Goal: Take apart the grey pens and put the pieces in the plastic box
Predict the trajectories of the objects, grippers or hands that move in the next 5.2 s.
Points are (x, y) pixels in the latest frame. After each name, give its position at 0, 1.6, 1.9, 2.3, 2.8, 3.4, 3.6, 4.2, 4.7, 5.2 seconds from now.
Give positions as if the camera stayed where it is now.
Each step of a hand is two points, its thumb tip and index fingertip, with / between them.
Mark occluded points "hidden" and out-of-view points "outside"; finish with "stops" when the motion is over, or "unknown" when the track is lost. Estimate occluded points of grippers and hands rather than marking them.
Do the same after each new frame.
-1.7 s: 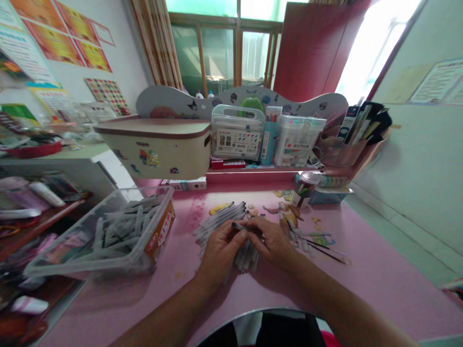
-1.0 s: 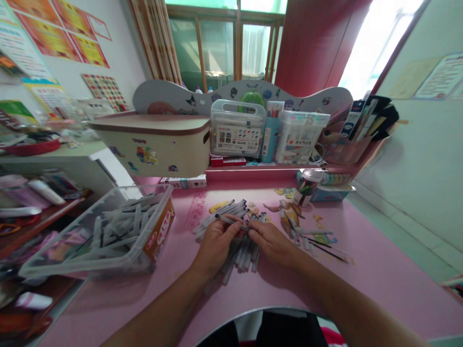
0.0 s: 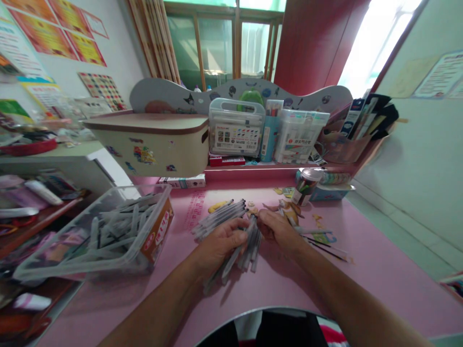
grey pen: (235, 254) (233, 219) (232, 218) (232, 218) (232, 219) (231, 218) (201, 208) (227, 229) (238, 240) (240, 239)
thin pen refill: hidden hidden hidden hidden hidden hidden (242, 215) (227, 221) (250, 223) (243, 259)
left hand: (249, 234)/(251, 227) (234, 214)/(238, 216) (234, 214)/(238, 216) (234, 214)/(238, 217) (232, 215)/(237, 216) (230, 212)/(235, 215) (204, 202)/(211, 203) (228, 211)/(232, 219) (241, 225)/(245, 221) (244, 226)/(252, 218)

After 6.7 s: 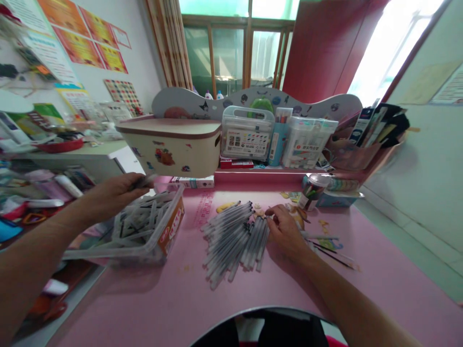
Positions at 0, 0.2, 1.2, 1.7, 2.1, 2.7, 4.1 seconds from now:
grey pen: (145, 181) (156, 196) hidden hidden hidden hidden hidden
grey pen: hidden hidden (273, 245) (275, 231) (276, 230) (281, 233) (245, 222)
grey pen: hidden hidden (268, 238) (271, 234) (273, 233) (273, 218) (273, 218)
left hand: (150, 185)/(151, 186) (154, 193)/(153, 193) (253, 223)/(258, 219) (250, 230)/(259, 227) (251, 232)/(259, 229) (251, 225)/(253, 221) (254, 223)/(254, 225)
right hand: (270, 219)/(265, 218) (276, 221)/(268, 219) (266, 233)/(275, 237) (270, 230)/(273, 226) (277, 229)/(275, 225) (278, 226)/(280, 230) (257, 231)/(258, 241)

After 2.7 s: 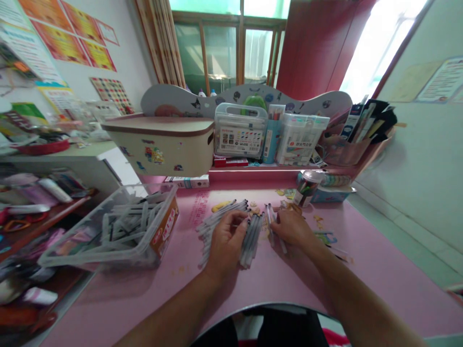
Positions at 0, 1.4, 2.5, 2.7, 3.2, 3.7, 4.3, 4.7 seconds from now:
grey pen: (277, 229) (240, 220) (238, 218) (238, 218) (238, 249) (239, 223) (238, 217) (238, 217)
left hand: (246, 222)/(248, 218) (250, 220)/(250, 223) (247, 218)/(247, 222) (246, 217)/(246, 219) (259, 227)/(257, 219) (249, 225)/(252, 216) (240, 210)/(244, 213) (239, 210)/(243, 214)
right hand: (274, 222)/(276, 227) (252, 229)/(254, 238) (244, 229)/(241, 235) (245, 232)/(239, 228) (261, 208)/(265, 222) (261, 209)/(267, 223) (259, 219)/(260, 216) (257, 218)/(261, 221)

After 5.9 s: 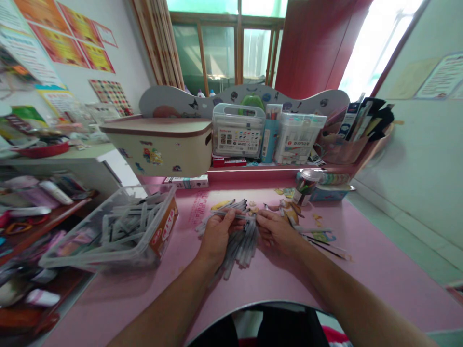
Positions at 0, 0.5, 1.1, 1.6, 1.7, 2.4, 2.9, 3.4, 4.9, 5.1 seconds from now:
grey pen: (236, 216) (234, 216) (209, 212) (232, 232) (238, 236) (244, 242) (219, 205) hidden hidden hidden
grey pen: (267, 214) (267, 214) (267, 214) (267, 214) (267, 214) (267, 214) (269, 223) (270, 215) (261, 202) (247, 206)
thin pen refill: hidden hidden (245, 206) (257, 216) (259, 215) (247, 254) hidden hidden hidden hidden
left hand: (238, 209)/(240, 213) (236, 209)/(240, 215) (216, 201)/(216, 200) (232, 214)/(234, 216) (241, 220)/(246, 219) (247, 226)/(252, 225) (234, 213)/(238, 210) unknown
right hand: (254, 216)/(259, 222) (254, 220)/(254, 222) (257, 218)/(258, 219) (261, 224)/(257, 220) (264, 217)/(260, 213) (267, 210)/(260, 211) (266, 222)/(271, 230) (271, 222)/(273, 226) (264, 210)/(261, 214) (258, 217)/(257, 217)

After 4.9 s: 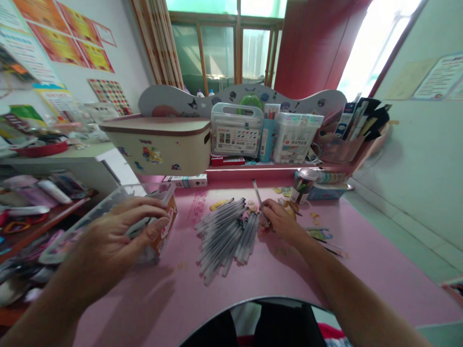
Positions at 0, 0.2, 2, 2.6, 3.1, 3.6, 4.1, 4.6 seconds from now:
grey pen: (260, 200) (245, 204) (242, 221) (242, 219) (242, 219) (242, 218) (243, 229) (231, 235)
left hand: (165, 222)/(169, 221) (224, 227)/(226, 215) (242, 212)/(243, 220) (238, 210)/(242, 217) (239, 208)/(242, 216) (239, 208)/(242, 216) (238, 205)/(242, 219) (248, 216)/(255, 227)
right hand: (262, 208)/(260, 212) (256, 214)/(255, 215) (243, 224)/(248, 239) stops

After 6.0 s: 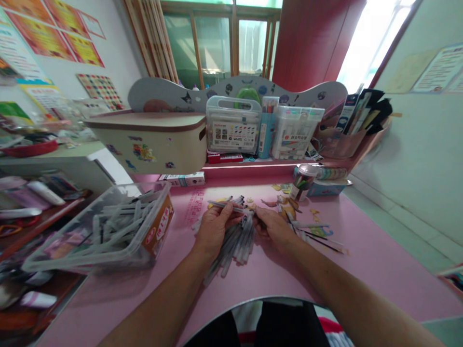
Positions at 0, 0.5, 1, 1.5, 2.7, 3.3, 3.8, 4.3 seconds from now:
grey pen: (231, 207) (231, 207) (230, 206) (227, 209) (236, 226) (240, 231) (210, 189) hidden
left hand: (235, 203)/(237, 207) (235, 203)/(237, 207) (231, 201)/(233, 204) (224, 198)/(230, 205) (244, 218)/(247, 214) (244, 217)/(247, 213) (220, 203)/(225, 196) unknown
right hand: (254, 208)/(255, 219) (252, 210)/(254, 223) (251, 212)/(253, 220) (248, 218)/(252, 224) (255, 224)/(247, 221) (250, 217)/(243, 211) (256, 219)/(249, 215) (261, 211)/(255, 210)

